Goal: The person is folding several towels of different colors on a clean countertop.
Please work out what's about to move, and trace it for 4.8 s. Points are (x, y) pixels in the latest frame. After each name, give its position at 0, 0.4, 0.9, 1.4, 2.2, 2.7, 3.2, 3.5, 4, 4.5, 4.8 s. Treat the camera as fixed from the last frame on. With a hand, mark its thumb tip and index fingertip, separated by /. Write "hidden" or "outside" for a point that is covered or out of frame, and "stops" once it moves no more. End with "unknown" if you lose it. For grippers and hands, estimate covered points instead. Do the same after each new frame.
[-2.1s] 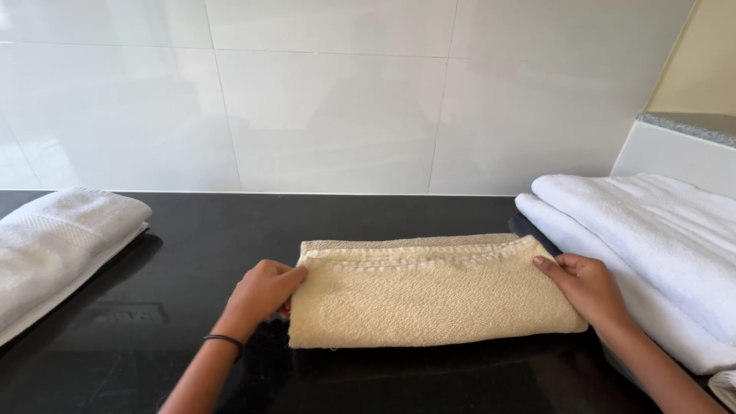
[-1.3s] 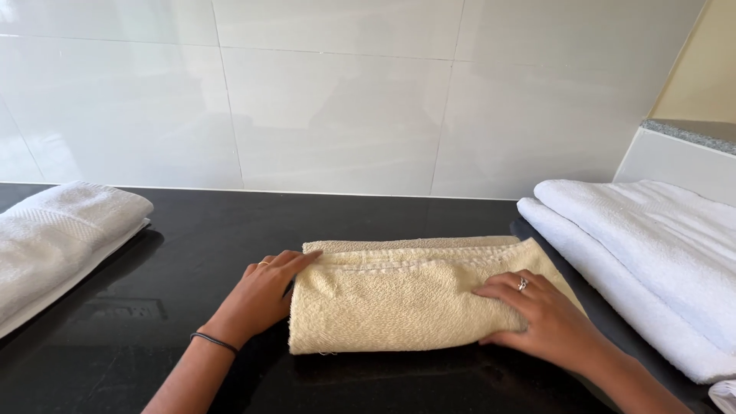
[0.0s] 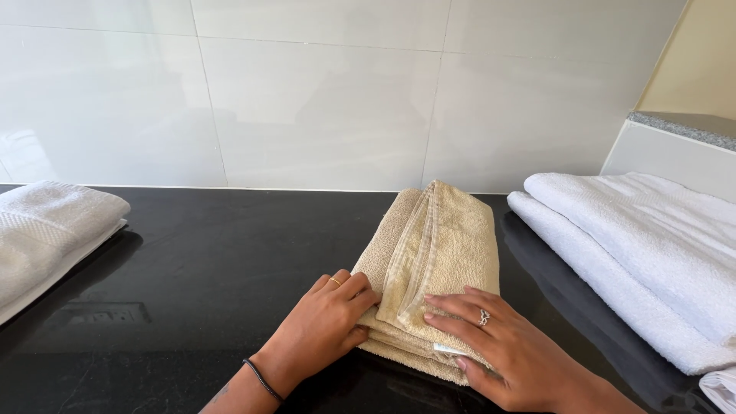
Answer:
beige towel: (430, 278) (427, 280) (408, 278) (392, 280) (412, 286) (418, 311) (446, 313) (446, 319) stops
left hand: (365, 335)/(375, 301) (354, 329)/(365, 302) (361, 345)/(358, 319) (390, 371)/(403, 312) (396, 371)/(417, 319) (433, 399)/(415, 413) (392, 349)/(391, 311) (395, 349)/(392, 313) (401, 347)/(401, 315) (489, 354)/(466, 338) (475, 327)/(449, 314)
right hand: (462, 366)/(428, 315) (462, 368)/(431, 315) (488, 332)/(452, 290) (439, 340)/(434, 291) (502, 294)/(513, 249) (507, 282)/(498, 295) (533, 312)/(543, 278) (518, 316)/(519, 265) (476, 324)/(476, 290) stops

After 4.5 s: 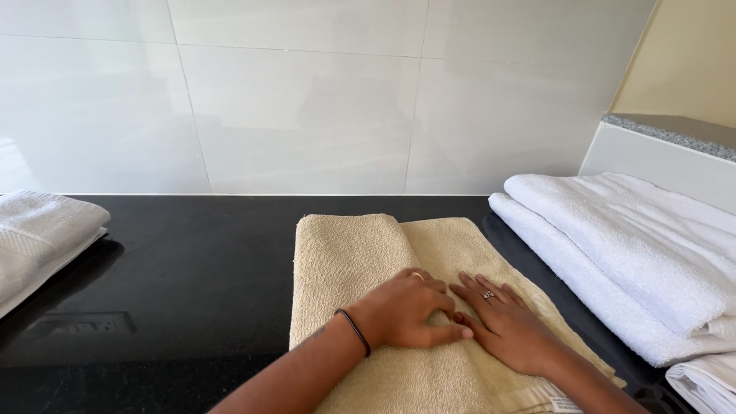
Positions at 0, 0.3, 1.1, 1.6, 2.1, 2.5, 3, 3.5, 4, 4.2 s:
beige towel: (428, 315) (428, 315) (415, 307) (415, 307) (417, 306) (418, 308) (415, 308) (412, 303) (387, 267) (385, 271)
left hand: (469, 342)/(449, 328) (456, 318)/(432, 307) (374, 283)/(360, 247) (314, 259)/(280, 264) (294, 257)/(283, 270) (306, 253)/(286, 272) (292, 256)/(290, 245) (285, 266)/(316, 249) (260, 247)/(257, 234) (265, 251)/(252, 262)
right hand: (459, 322)/(456, 287) (457, 318)/(455, 287) (449, 319)/(444, 291) (424, 372)/(410, 320) (443, 352)/(439, 344) (444, 351)/(453, 349) (452, 375)/(463, 368) (445, 395)/(412, 328) (510, 266)/(502, 275) (481, 282)/(499, 301)

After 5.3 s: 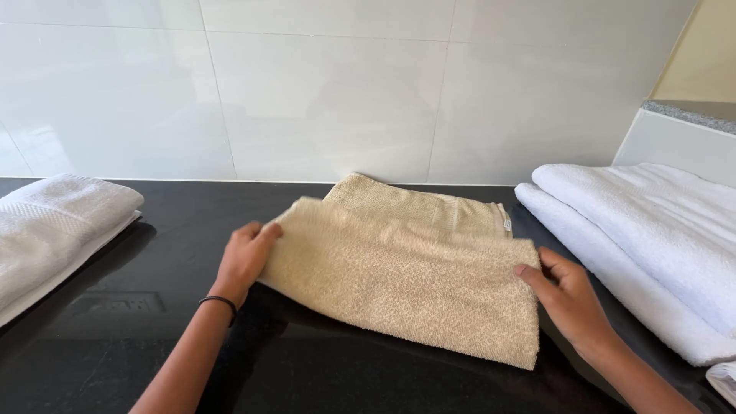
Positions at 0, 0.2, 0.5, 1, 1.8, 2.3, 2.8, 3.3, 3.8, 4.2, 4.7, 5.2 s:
beige towel: (405, 265) (405, 269) (400, 278) (395, 277) (404, 288) (409, 295) (403, 294) (403, 294) (404, 294) (417, 269) (422, 288) (423, 287)
left hand: (280, 225)/(277, 237) (285, 237)/(271, 257) (264, 261)/(263, 297) (422, 320)/(413, 272) (398, 295)/(387, 269) (317, 260)/(286, 270) (272, 252)/(266, 254) (271, 248)/(272, 250) (466, 373)/(467, 343) (372, 303)/(396, 278) (369, 302)/(370, 299) (443, 390)/(439, 309)
right hand: (519, 267)/(511, 271) (513, 268)/(517, 290) (520, 272)/(535, 301) (484, 292)/(483, 246) (491, 285)/(492, 293) (495, 275)/(513, 245) (523, 272)/(511, 252) (517, 281)/(502, 266) (507, 298)/(480, 262) (500, 298)/(481, 263) (534, 278)/(534, 261) (552, 266)/(548, 271)

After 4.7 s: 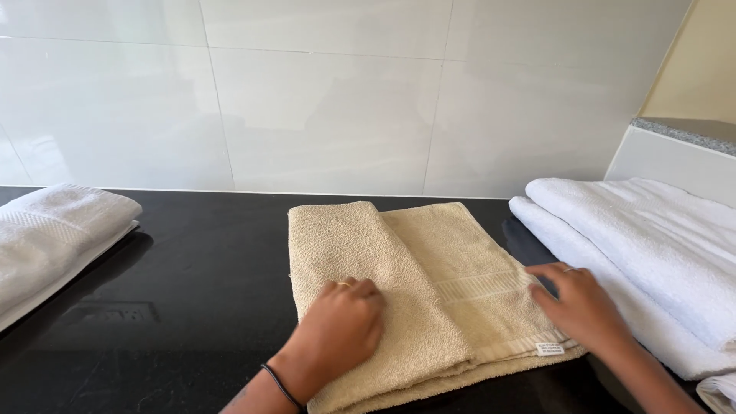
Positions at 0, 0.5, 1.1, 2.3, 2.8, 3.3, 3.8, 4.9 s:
beige towel: (420, 299) (421, 299) (417, 293) (376, 289) (368, 294) (370, 296) (405, 298) (431, 303)
left hand: (368, 313)/(368, 310) (441, 400)/(436, 321) (447, 392)/(449, 329) (444, 371)/(431, 365) (377, 297)/(383, 282) (307, 286)/(325, 255) (303, 284)/(319, 255) (252, 220)/(286, 253)
right hand: (530, 290)/(529, 274) (547, 278)/(544, 283) (538, 275)/(535, 261) (499, 226)/(445, 233) (390, 374)/(386, 304) (359, 392)/(359, 322) (495, 271)/(500, 262) (293, 363)/(274, 361)

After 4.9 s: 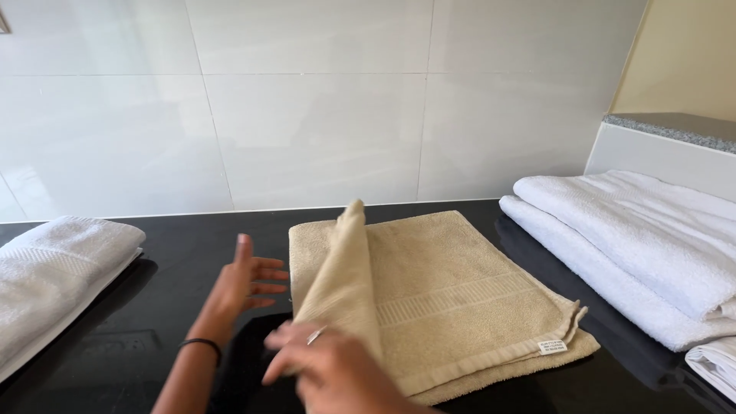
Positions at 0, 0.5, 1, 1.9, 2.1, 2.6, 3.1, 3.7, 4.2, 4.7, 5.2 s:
beige towel: (428, 305) (404, 307) (358, 317) (349, 313) (348, 312) (347, 313) (342, 308) (305, 316) (298, 318) (309, 318) (372, 312)
left hand: (245, 237)/(281, 267) (280, 283)/(271, 282) (165, 290)/(149, 280) (308, 304)/(283, 278) (308, 305)/(283, 279) (307, 306)/(283, 281) (311, 301)/(285, 276) (311, 301)/(286, 277) (311, 302)/(285, 279) (315, 302)/(287, 278) (388, 315)/(338, 324)
right hand: (299, 375)/(280, 375) outside (388, 329)/(397, 304) (494, 282)/(518, 271) (514, 281)/(529, 286) (523, 286)/(549, 309) (549, 287)/(548, 290) (369, 346)/(352, 319) (347, 383)/(345, 341) (391, 401)/(371, 342) (509, 282)/(481, 259)

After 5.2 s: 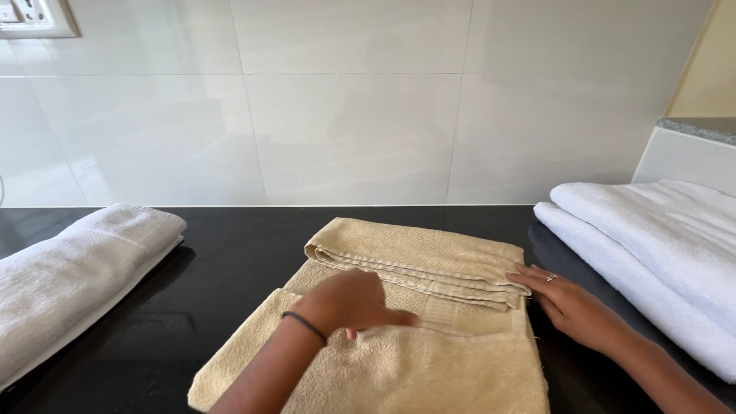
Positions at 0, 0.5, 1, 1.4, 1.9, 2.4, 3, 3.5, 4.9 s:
beige towel: (393, 320) (387, 324) (382, 326) (383, 319) (380, 309) (375, 312) (372, 312) (369, 313) (403, 346)
left hand: (410, 323)/(360, 329) (291, 310)/(270, 308) (292, 300)/(278, 290) (397, 299)/(402, 284) (440, 286)/(447, 283) (437, 286)/(440, 266) (318, 259)/(327, 250) (302, 250)/(300, 247) (289, 387)/(309, 351)
right hand: (537, 297)/(507, 273) (491, 345)/(505, 355) (499, 327)/(515, 336) (503, 296)/(497, 280) (501, 299)/(491, 296) (489, 315)/(481, 306) (483, 321)/(478, 313) (479, 301)/(477, 289) unknown

